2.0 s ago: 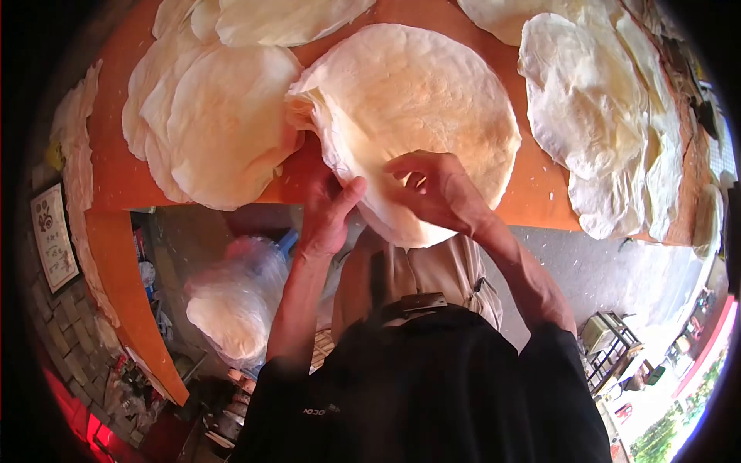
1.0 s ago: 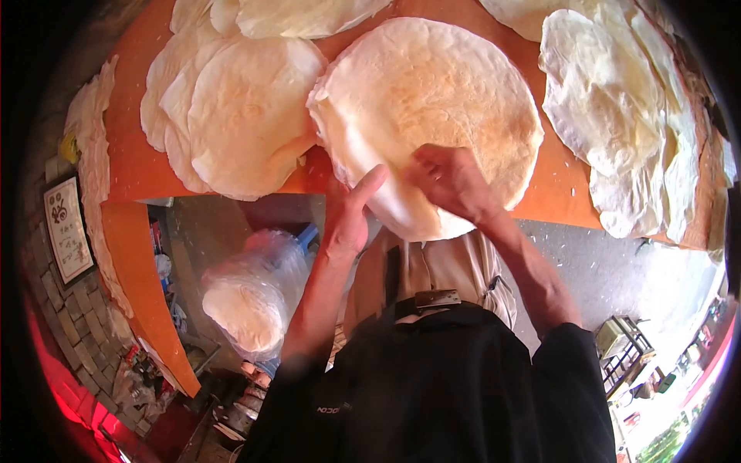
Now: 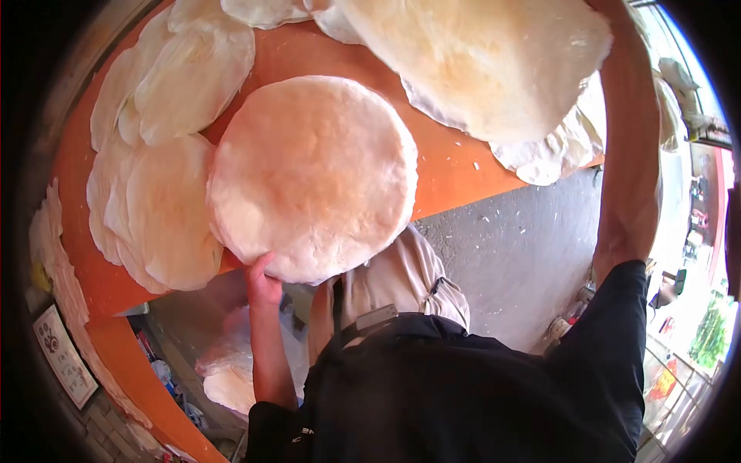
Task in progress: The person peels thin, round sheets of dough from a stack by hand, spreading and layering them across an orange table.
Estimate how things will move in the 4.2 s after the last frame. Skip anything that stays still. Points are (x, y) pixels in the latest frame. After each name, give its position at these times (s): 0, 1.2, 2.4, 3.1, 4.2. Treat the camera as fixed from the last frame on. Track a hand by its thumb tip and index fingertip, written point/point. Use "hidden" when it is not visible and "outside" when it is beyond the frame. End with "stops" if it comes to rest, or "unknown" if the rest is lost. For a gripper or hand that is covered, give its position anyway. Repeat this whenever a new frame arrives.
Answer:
stack of round dough sheets: (313, 177) (283, 195) (288, 196) (275, 198) (277, 198)
thin round dough sheet: (486, 58) (418, 140) stops
thin round dough sheet: hidden (307, 177) (304, 77) (202, 119) (202, 119)
left hand: (269, 255)/(259, 236) (263, 241)/(251, 216) (271, 264)/(257, 246) (254, 269)/(256, 241) (257, 255)/(251, 238)
right hand: outside (300, 238)/(293, 227) outside/(298, 3) (286, 227)/(278, 206) (289, 236)/(285, 228)

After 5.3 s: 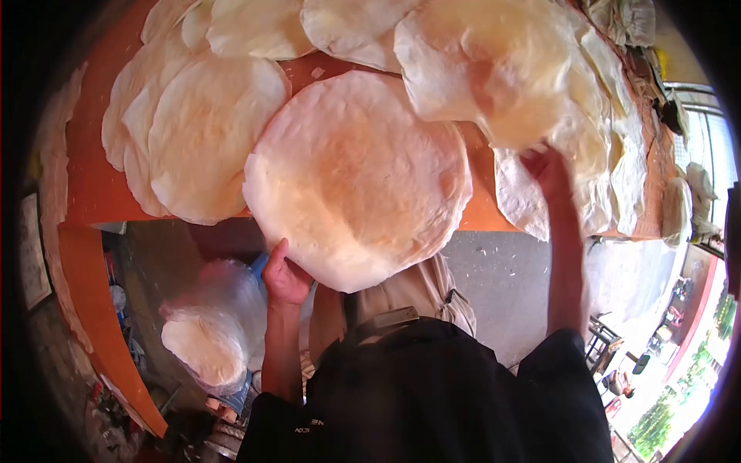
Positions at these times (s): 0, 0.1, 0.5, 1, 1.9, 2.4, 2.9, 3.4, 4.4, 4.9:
stack of round dough sheets: (357, 179) (357, 179) (354, 173) (357, 173) (258, 242) (297, 189) (339, 146) (330, 150) (323, 164) (203, 281)
thin round dough sheet: (357, 179) (358, 179) (363, 166) (367, 167) (463, 99) stops
thin round dough sheet: hidden hidden hidden hidden (253, 238) (278, 182) (346, 139) (346, 141) (347, 137) (397, 52)
left hand: (286, 243)/(293, 217) (286, 241)/(296, 214) (312, 221)/(317, 203) (318, 229)/(312, 208) (177, 301)/(167, 240) (94, 166)/(114, 100) (286, 206)/(292, 182) (282, 194)/(294, 176) (280, 222)/(276, 200) (173, 339)/(154, 299)
right hand: (543, 143)/(535, 136) (485, 168)/(480, 161) (358, 224)/(350, 213) (353, 210)/(360, 214) (600, 102)/(584, 87) (500, 203)/(493, 208) (335, 228)/(332, 194) (329, 206)/(326, 191) (370, 135)/(364, 135) outside

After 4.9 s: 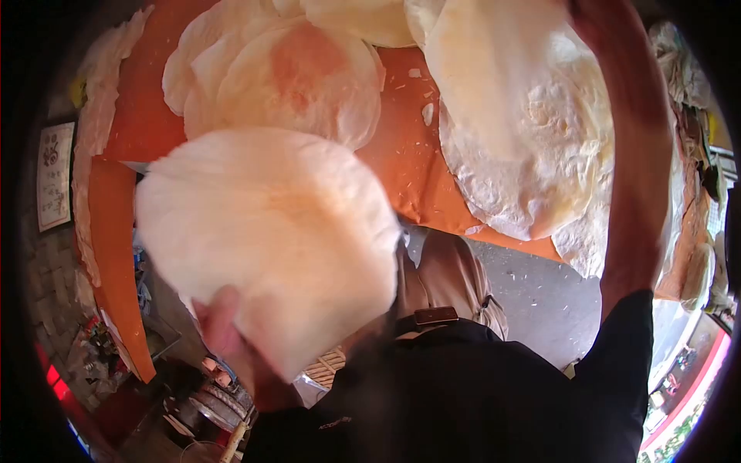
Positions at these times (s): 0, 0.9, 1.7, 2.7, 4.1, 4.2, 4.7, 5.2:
stack of round dough sheets: (269, 243) (364, 148) (421, 127) (440, 164) (600, 127) (607, 129) (635, 153) (692, 221)
thin round dough sheet: (498, 69) (425, 40) (425, 40) (425, 40) hidden hidden hidden hidden
thin round dough sheet: (269, 243) (364, 148) (426, 124) (545, 167) (692, 223) (689, 236) (698, 262) (678, 249)
thin round dough sheet: hidden hidden hidden hidden (626, 139) (630, 140) (655, 167) (699, 230)
left hand: (222, 297)/(203, 250) (202, 152)/(213, 99) (374, 160)/(379, 149) (342, 202)/(343, 172) (659, 93)/(621, 40) (665, 97)/(631, 46) (677, 138)/(658, 98) (723, 211)/(716, 179)
right hand: outside (576, 141)/(562, 136) (417, 193)/(411, 179) (605, 158)/(595, 163) (715, 253)/(716, 253) (704, 264)/(705, 262) (723, 259)/(721, 259) (696, 279)/(695, 275)

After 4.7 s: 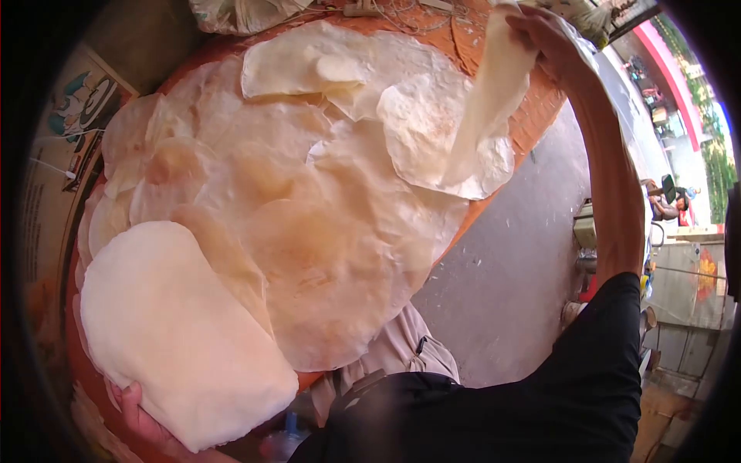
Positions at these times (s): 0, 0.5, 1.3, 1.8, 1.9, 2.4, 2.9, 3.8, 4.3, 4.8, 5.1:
stack of round dough sheets: (185, 336) (258, 279) (385, 141) (378, 150) (377, 149) (361, 170) (371, 163) (367, 152) (352, 187) stops
thin round dough sheet: (492, 93) (479, 96) (470, 104) stops
thin round dough sheet: (185, 336) (225, 317) (380, 146) (376, 149) (376, 149) (386, 123) (427, 42) stops
thin round dough sheet: hidden hidden hidden hidden hidden hidden (372, 160) (369, 144) (404, 75) outside outside
left hand: (132, 394)/(120, 366) (143, 306)/(129, 270) (353, 190)/(353, 177) (364, 179)/(352, 175) (365, 183)/(355, 178) (343, 231)/(325, 220) (344, 236)/(327, 227) (358, 189)/(345, 184) (337, 264)/(324, 256) (316, 279)/(309, 272) (316, 281)/(309, 277)
right hand: (514, 22)/(512, 24) (543, 77)/(537, 74) (423, 195)/(402, 166) (401, 177)/(397, 185) (394, 176)/(399, 183) (421, 78)/(416, 77) (462, 7)/(467, 4) (375, 185)/(375, 190) (447, 20)/(446, 26) outside outside/(390, 0)

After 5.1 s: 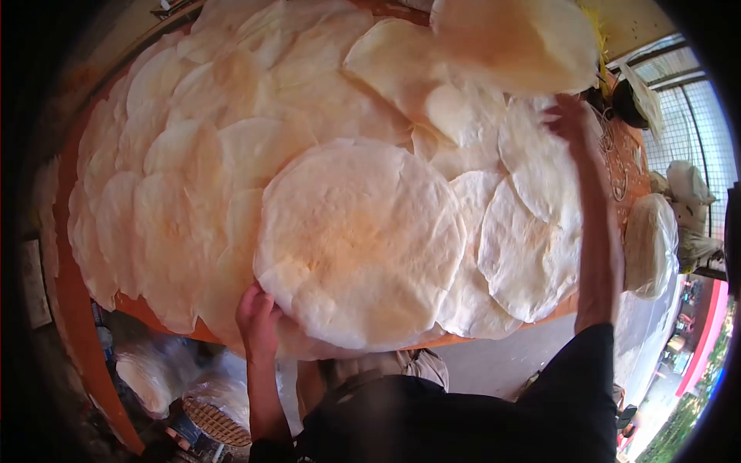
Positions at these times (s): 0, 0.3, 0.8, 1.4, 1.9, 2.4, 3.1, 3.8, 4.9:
stack of round dough sheets: (359, 243) (403, 210) stops
thin round dough sheet: (515, 41) (478, 64) stops
thin round dough sheet: (405, 75) (407, 66) (196, 286) (199, 271) (179, 285) (186, 270) (284, 324) (499, 6) (371, 35)
thin round dough sheet: hidden hidden hidden hidden hidden hidden (290, 342) (250, 240) (212, 153)
left hand: (268, 293)/(268, 281) (257, 292)/(250, 277) (258, 236)/(297, 221) (224, 273)/(235, 263) (251, 296)/(248, 279) (247, 300)/(253, 289) (210, 305)/(214, 298) (217, 291)/(218, 283) (115, 184)/(118, 163)
right hand: (558, 99)/(550, 97) (459, 112)/(451, 106) (380, 282)/(380, 286) (287, 323)/(284, 295) (267, 306)/(272, 305) (271, 300)/(276, 295) (521, 169)/(510, 173) outside (360, 76)/(357, 55)

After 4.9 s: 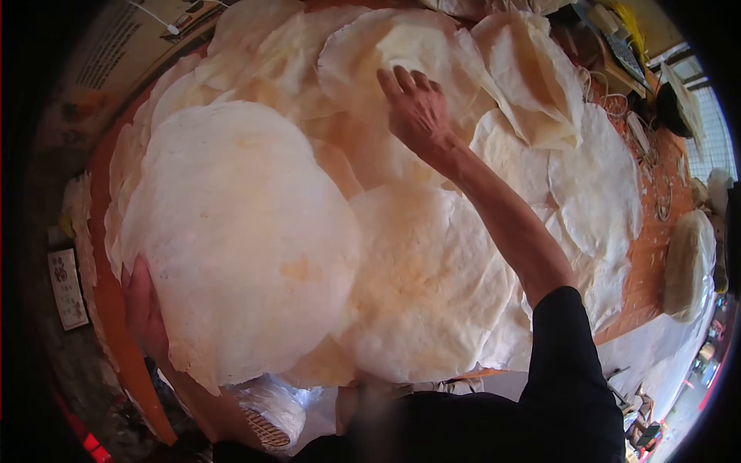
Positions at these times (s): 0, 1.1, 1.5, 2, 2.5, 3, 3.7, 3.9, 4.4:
thin round dough sheet: (529, 79) (533, 82) (565, 82) (585, 69) (506, 63) (503, 123) (507, 142) (572, 150) (645, 172)
thin round dough sheet: (399, 69) (362, 64) stops
thin round dough sheet: (237, 237) (248, 105) (443, 61) (405, 76) stops
thin round dough sheet: hidden hidden hidden hidden hidden hidden (472, 170) (458, 159) (389, 200)
right hand: (392, 108)/(387, 83) (579, 108)/(574, 116) (593, 84)/(583, 83) (623, 21)/(616, 11) (657, 63)/(640, 53) (510, 166)/(534, 128) (523, 147)/(515, 149) (633, 137)/(621, 139) (677, 102)/(662, 89)

